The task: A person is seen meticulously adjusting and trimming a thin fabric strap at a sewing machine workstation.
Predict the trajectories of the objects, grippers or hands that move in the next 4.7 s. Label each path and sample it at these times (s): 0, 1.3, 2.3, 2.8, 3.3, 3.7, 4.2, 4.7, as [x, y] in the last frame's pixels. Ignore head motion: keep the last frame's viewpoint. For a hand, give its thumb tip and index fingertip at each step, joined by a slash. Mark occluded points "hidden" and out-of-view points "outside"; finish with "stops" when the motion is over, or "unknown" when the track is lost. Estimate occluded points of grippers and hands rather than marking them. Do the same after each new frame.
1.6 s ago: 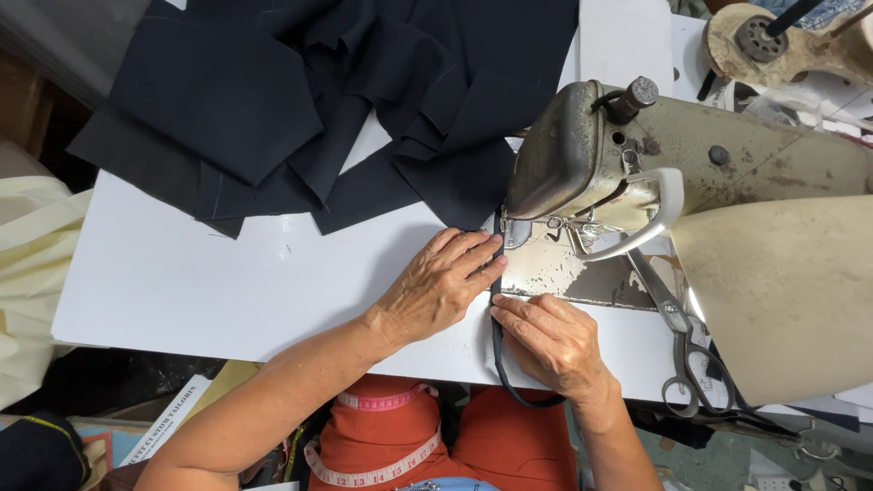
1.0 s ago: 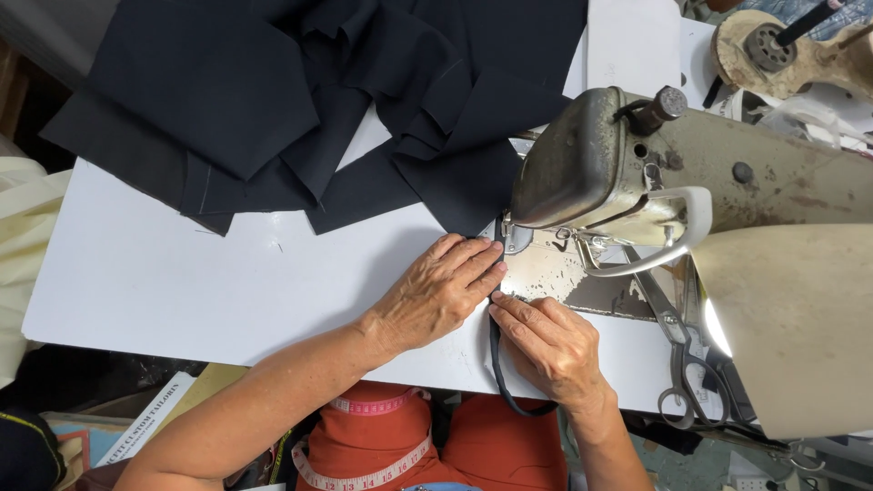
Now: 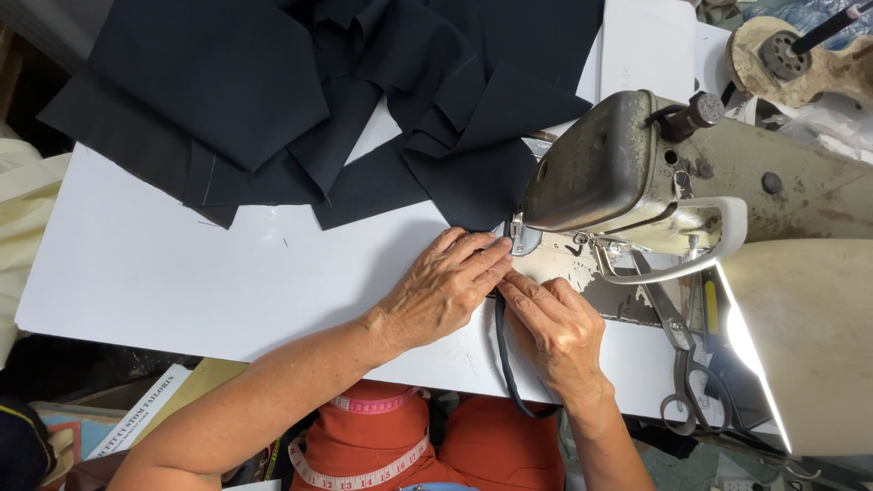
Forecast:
thin dark fabric strap: [501, 314] [527, 295] [550, 284] [550, 289] [545, 297] [546, 304] stops
left hand: [486, 279]/[509, 260] [509, 252]/[518, 250] [526, 274]/[519, 271] [530, 281]/[523, 281] [529, 286]/[523, 285] [534, 293]/[531, 296] [535, 297]/[528, 291] [530, 299]/[521, 297]
right hand: [516, 290]/[501, 292] [527, 270]/[525, 265] [585, 295]/[582, 302] [563, 299]/[567, 299] [551, 303]/[555, 304] [546, 308]/[551, 306] [553, 313]/[552, 314] [550, 315]/[551, 319]

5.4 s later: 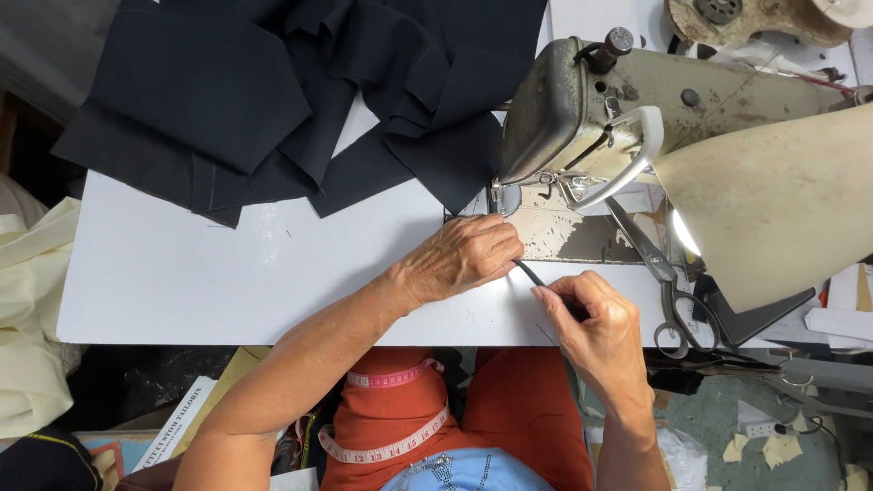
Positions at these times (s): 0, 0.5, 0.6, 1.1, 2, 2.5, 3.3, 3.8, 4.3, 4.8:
thin dark fabric strap: [528, 271] [517, 289] [516, 284] [504, 269] [362, 231] [341, 251] [328, 259] [335, 264] [336, 258] [333, 273]
left hand: [511, 253]/[507, 257] [515, 254]/[520, 253] [513, 251]/[514, 253] [502, 229]/[503, 221] [483, 237]/[488, 224] [474, 245]/[475, 243] [442, 250]/[446, 246] [456, 256]/[461, 247] [468, 254]/[468, 252] [456, 256]/[456, 256]
right hand: [540, 292]/[546, 302] [499, 248]/[499, 233] [488, 241]/[492, 238] [498, 231]/[497, 236] [493, 237]/[492, 234] [487, 245]/[482, 242] [490, 244]/[485, 238] [486, 247]/[480, 241] stops

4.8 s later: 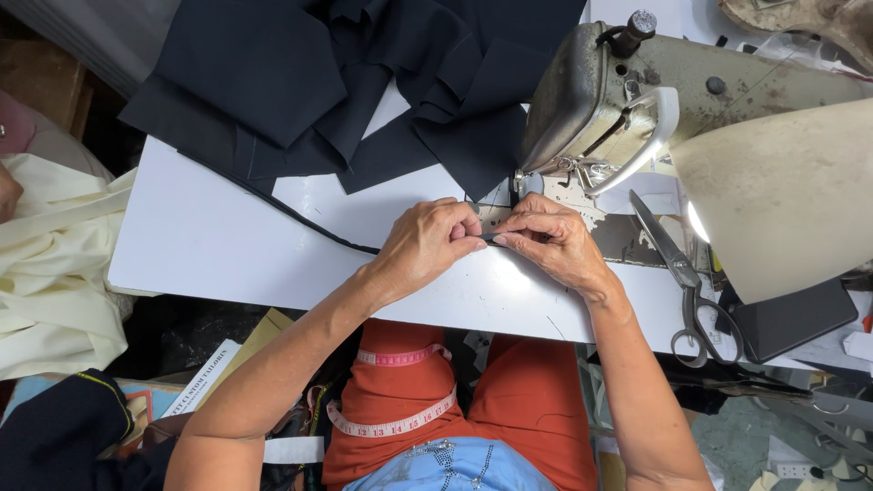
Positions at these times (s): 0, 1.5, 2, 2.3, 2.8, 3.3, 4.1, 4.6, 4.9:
thin dark fabric strap: [352, 245] [504, 321] [498, 322] [498, 313] [496, 310] [497, 303] [496, 287] [493, 280] [493, 275]
left hand: [471, 240]/[471, 240] [504, 204]/[522, 201] [494, 243]/[516, 247] [494, 248]/[514, 252] [490, 249]/[512, 250] [486, 250]/[509, 249] [487, 245]/[509, 235] [478, 237]/[509, 218] [479, 236]/[507, 210]
right hand: [496, 236]/[493, 232] [517, 285]/[506, 284] [516, 293]/[502, 290] [517, 288]/[505, 287] [511, 290]/[499, 285] [514, 283]/[498, 276] [525, 263]/[506, 258] [524, 242]/[505, 238] [524, 234]/[505, 230]

